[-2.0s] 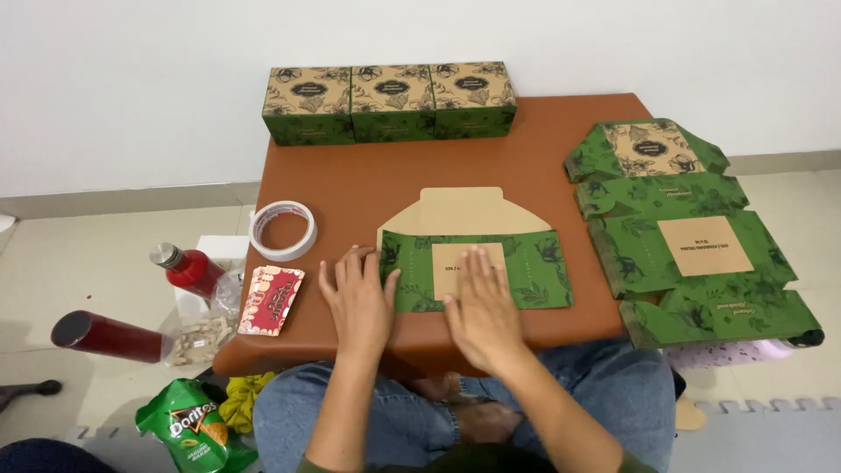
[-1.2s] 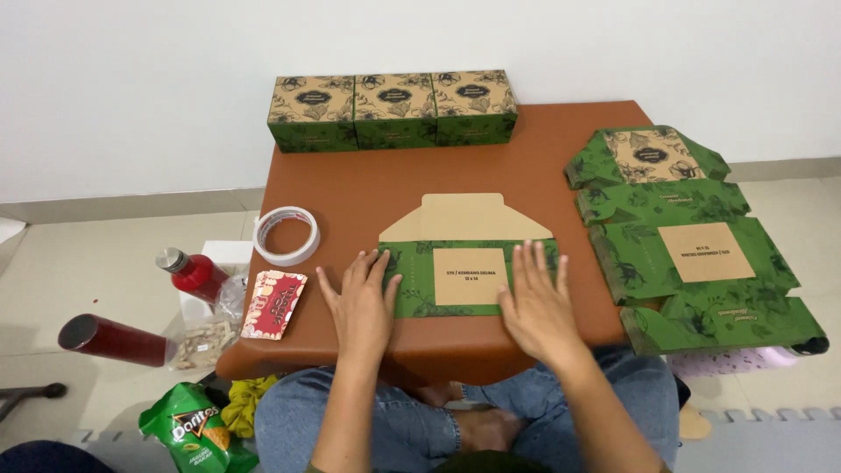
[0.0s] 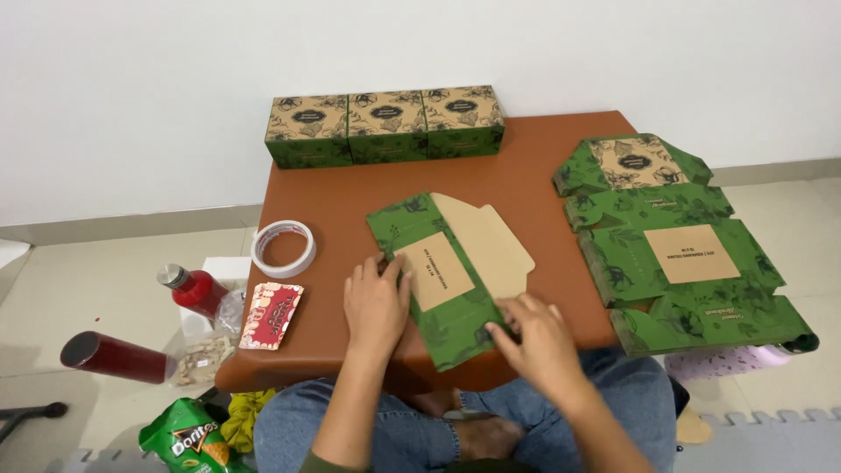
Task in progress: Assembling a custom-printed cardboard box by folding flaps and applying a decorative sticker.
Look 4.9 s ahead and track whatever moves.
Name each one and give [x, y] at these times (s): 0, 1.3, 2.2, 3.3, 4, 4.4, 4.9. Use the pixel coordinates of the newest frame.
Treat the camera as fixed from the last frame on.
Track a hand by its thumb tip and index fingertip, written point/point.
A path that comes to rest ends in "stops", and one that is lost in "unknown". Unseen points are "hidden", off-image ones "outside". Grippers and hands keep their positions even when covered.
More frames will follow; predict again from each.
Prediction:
green and brown printed cardboard box: [447, 272] [445, 269] [446, 270] [447, 272] [417, 279] stops
left hand: [408, 276]/[397, 257] [461, 296]/[455, 261] [462, 295]/[456, 262] [364, 321]/[354, 280] [381, 308]/[377, 276] [421, 306]/[415, 273] [413, 301]/[416, 270]
right hand: [495, 325]/[496, 304] [475, 304]/[496, 268] [471, 264]/[482, 232] [552, 285]/[551, 256] [426, 335]/[428, 284] [426, 286]/[435, 251] [424, 280]/[434, 238]

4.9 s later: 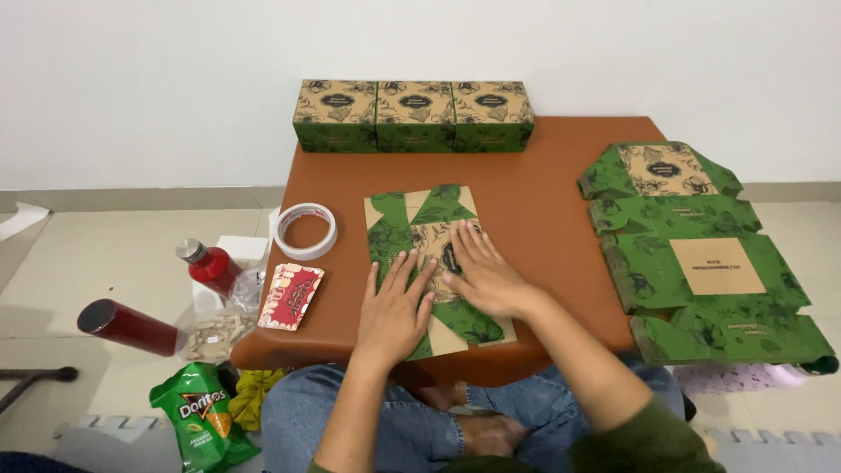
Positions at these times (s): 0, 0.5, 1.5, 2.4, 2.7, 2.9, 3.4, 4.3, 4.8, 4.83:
green and brown printed cardboard box: [436, 269] [437, 269] [438, 274] [465, 218] [487, 227] [471, 226] [474, 232] [451, 227] [465, 231] [465, 231]
left hand: [432, 294]/[435, 262] [435, 294]/[437, 263] [435, 287]/[410, 241] [440, 283]/[441, 241] [438, 274]/[436, 270] [443, 323]/[449, 315] [462, 348]/[449, 324] [460, 319]/[442, 326] [459, 320]/[448, 320] [464, 319]/[450, 315]
right hand: [443, 273]/[454, 232] [462, 283]/[461, 256] [502, 348]/[499, 337] [527, 204]/[525, 181] [536, 295]/[528, 271] [562, 306]/[549, 300] [542, 350]/[555, 324] [507, 350]/[502, 319] [498, 359]/[496, 330] [498, 359]/[497, 330]

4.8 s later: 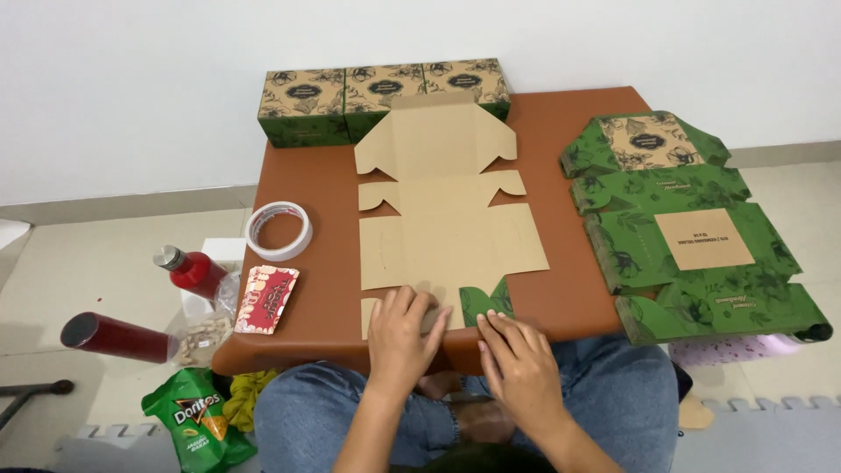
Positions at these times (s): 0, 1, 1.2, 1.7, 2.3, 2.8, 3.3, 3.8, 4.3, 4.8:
green and brown printed cardboard box: [444, 218] [440, 220] [443, 219] [439, 217] [442, 219] [447, 233] [444, 239] stops
left hand: [447, 308]/[433, 305] [488, 309]/[470, 258] [491, 311]/[468, 264] [487, 310]/[468, 263] [489, 316]/[472, 274] [490, 341]/[477, 294] stops
right hand: [483, 346]/[481, 317] [490, 303]/[486, 267] [485, 249]/[480, 219] [491, 295]/[478, 267] [472, 247]/[489, 214] [482, 265]/[498, 224] [483, 267]/[489, 218] [472, 245]/[478, 213] [477, 203]/[489, 187] [477, 210]/[474, 173]

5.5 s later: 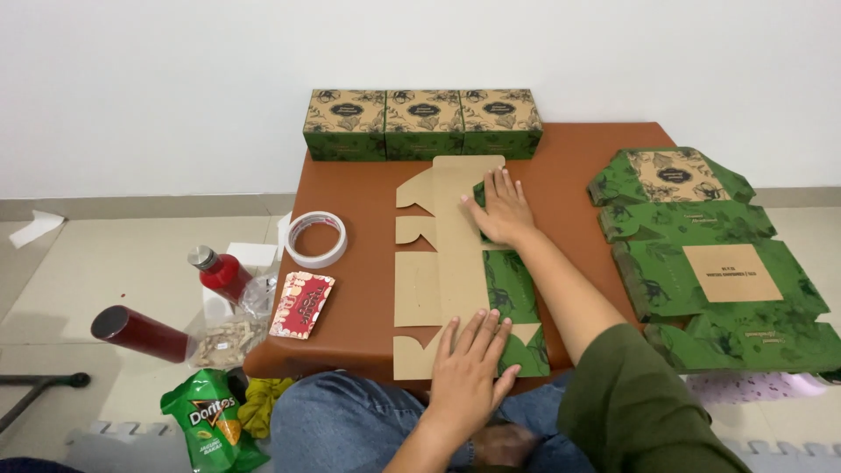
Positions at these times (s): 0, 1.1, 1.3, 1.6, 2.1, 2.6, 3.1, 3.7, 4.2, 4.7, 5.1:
green and brown printed cardboard box: [470, 260] [478, 261] [476, 261] [479, 259] [480, 258] [473, 262] [474, 262] [482, 262] [478, 261] [488, 282] [482, 281]
left hand: [517, 366]/[504, 320] [415, 363]/[403, 320] [483, 399]/[465, 343] [522, 390]/[486, 326] [484, 343]/[475, 296] [493, 347]/[479, 303] [480, 381]/[442, 336] [477, 360]/[464, 313] [457, 294]/[445, 257] [471, 333]/[463, 291] [469, 316]/[439, 272]
right hand: [467, 199]/[493, 172] [513, 370]/[512, 318] [510, 370]/[510, 318] [511, 370]/[511, 318] [511, 374]/[513, 315] [500, 355]/[502, 304] [493, 359]/[500, 308] [495, 357]/[482, 316] [496, 354]/[482, 316] [511, 385]/[494, 342] [507, 385]/[492, 342]

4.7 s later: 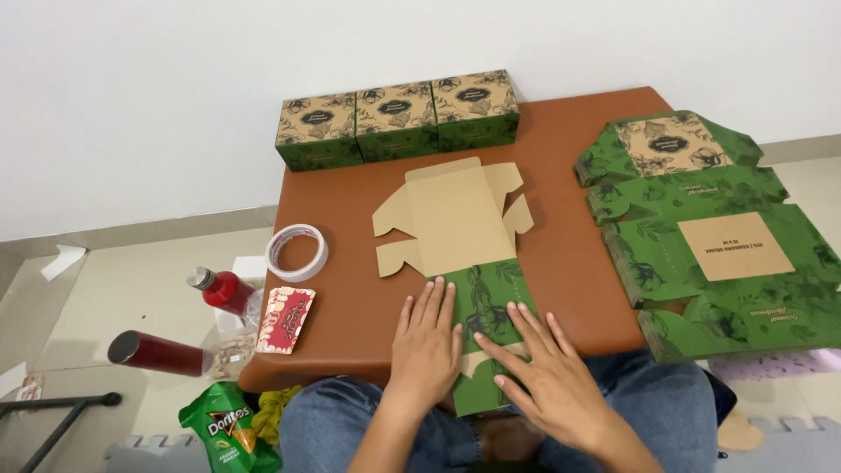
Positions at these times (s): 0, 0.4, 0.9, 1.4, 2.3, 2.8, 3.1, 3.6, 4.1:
green and brown printed cardboard box: [470, 273] [466, 272] [467, 269] [467, 270] [468, 270] [466, 271] [467, 270] [464, 265] [458, 285]
left hand: [458, 327]/[447, 285] [457, 309]/[422, 268] [450, 271]/[429, 238] [461, 282]/[429, 248] [445, 254]/[423, 223] [429, 212]/[422, 190] [422, 207]/[416, 182] [394, 263]/[359, 246] [381, 337]/[349, 311]
right hand: [500, 378]/[480, 335] [496, 378]/[477, 335] [496, 373]/[476, 333] [495, 373]/[477, 332] [494, 374]/[476, 332] [494, 373]/[474, 332] [501, 367]/[479, 331] [571, 281]/[545, 228] [607, 309]/[619, 256]

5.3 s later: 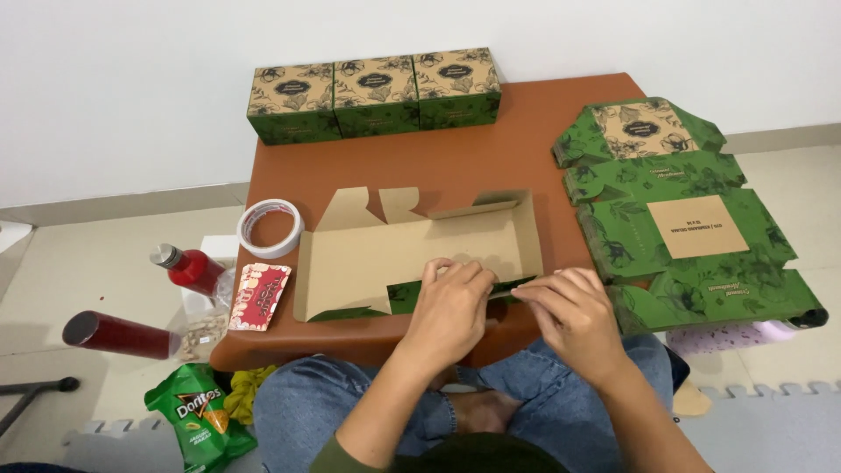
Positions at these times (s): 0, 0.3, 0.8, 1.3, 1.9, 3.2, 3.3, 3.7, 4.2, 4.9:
green and brown printed cardboard box: [420, 260] [424, 264] [432, 264] [489, 244] [441, 249] [443, 241] [442, 241] [437, 240] [439, 235] [442, 234]
left hand: [487, 286]/[492, 295] [484, 292]/[497, 299] [493, 307]/[510, 308] [429, 302]/[453, 293] [408, 361]/[405, 343] [418, 311]/[407, 295] [423, 307]/[412, 307] [421, 307]/[418, 304] [427, 313]/[427, 302] [435, 317]/[431, 311]
right hand: [529, 291]/[517, 295] [527, 295]/[520, 304] [568, 274]/[534, 269] [603, 332]/[590, 320] [468, 325]/[451, 302] [518, 280]/[503, 242] [523, 276]/[511, 259] [484, 290]/[475, 286] [459, 296]/[446, 288] [455, 298]/[442, 298]

